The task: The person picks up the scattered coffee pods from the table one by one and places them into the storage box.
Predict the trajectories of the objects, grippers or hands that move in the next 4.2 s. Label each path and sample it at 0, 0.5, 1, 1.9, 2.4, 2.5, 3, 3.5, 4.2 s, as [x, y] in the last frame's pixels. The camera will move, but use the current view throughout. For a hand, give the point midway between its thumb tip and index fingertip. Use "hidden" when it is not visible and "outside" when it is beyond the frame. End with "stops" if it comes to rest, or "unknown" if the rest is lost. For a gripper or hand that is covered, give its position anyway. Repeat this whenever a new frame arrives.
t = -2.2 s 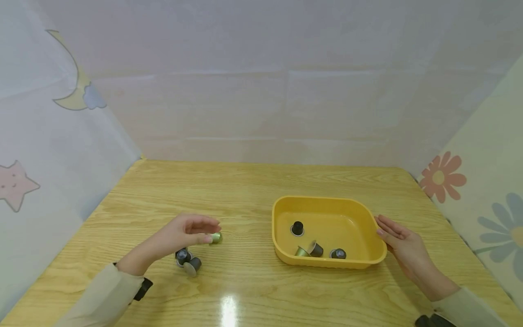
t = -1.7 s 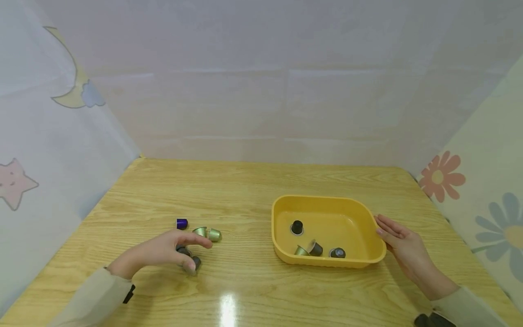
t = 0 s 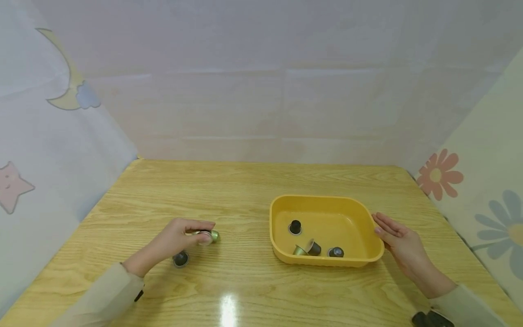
dark brown coffee pod: [204, 236] [218, 233] [232, 229] [262, 225] [268, 224] [270, 224] [283, 224] [290, 224] [305, 218]
left hand: [217, 233] [229, 232] [244, 230] [276, 227] [282, 227] [283, 227] [297, 226] [304, 225] [320, 221]

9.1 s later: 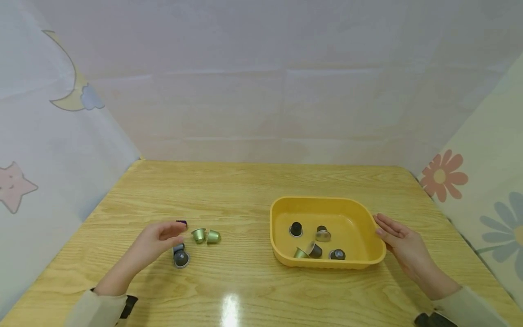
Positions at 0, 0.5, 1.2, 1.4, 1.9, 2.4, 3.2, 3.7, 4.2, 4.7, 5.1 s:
blue-gray coffee pod: [178, 247] [178, 247] [178, 246] [178, 244] [180, 239] [192, 229] [209, 230] [221, 233] [234, 233] [244, 233] [251, 233]
left hand: [190, 232] [186, 243] [183, 245] [183, 245] [184, 239] [194, 229] [212, 230] [224, 233] [237, 233] [247, 233] [255, 232]

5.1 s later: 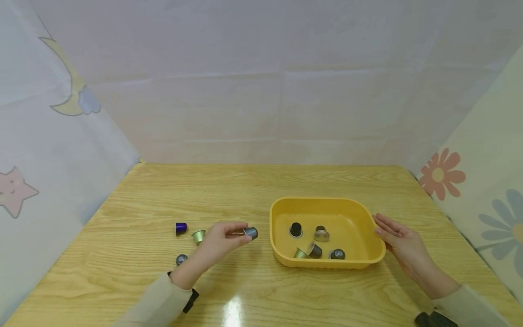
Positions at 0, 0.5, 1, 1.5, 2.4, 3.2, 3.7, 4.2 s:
blue-gray coffee pod: [251, 233] [264, 232] [275, 229] [287, 226] [316, 230] [338, 227] [351, 232] [351, 232]
left hand: [254, 233] [268, 232] [277, 230] [290, 229] [321, 232] [342, 230] [349, 231] [325, 218]

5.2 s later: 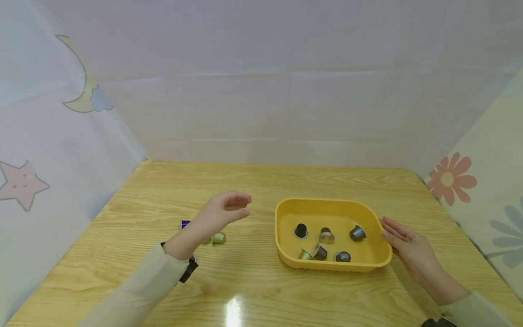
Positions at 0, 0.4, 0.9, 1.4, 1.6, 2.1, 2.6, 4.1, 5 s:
blue-gray coffee pod: hidden [188, 260] [188, 260] [188, 260] [188, 260] [188, 260] [190, 257] [212, 243] [236, 240]
left hand: [256, 206] [236, 207] [215, 220] [206, 229] [204, 238] [197, 255] [196, 256] [217, 239] [241, 236]

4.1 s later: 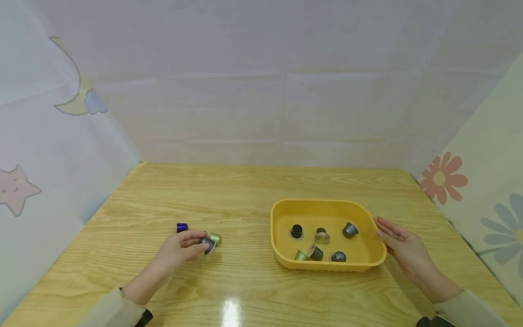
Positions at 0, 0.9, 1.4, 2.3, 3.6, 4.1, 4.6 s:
blue-gray coffee pod: [208, 245] [232, 242] [247, 241] [276, 233] [283, 251] stops
left hand: [212, 241] [237, 238] [253, 237] [283, 231] [286, 226] [252, 218] [228, 218]

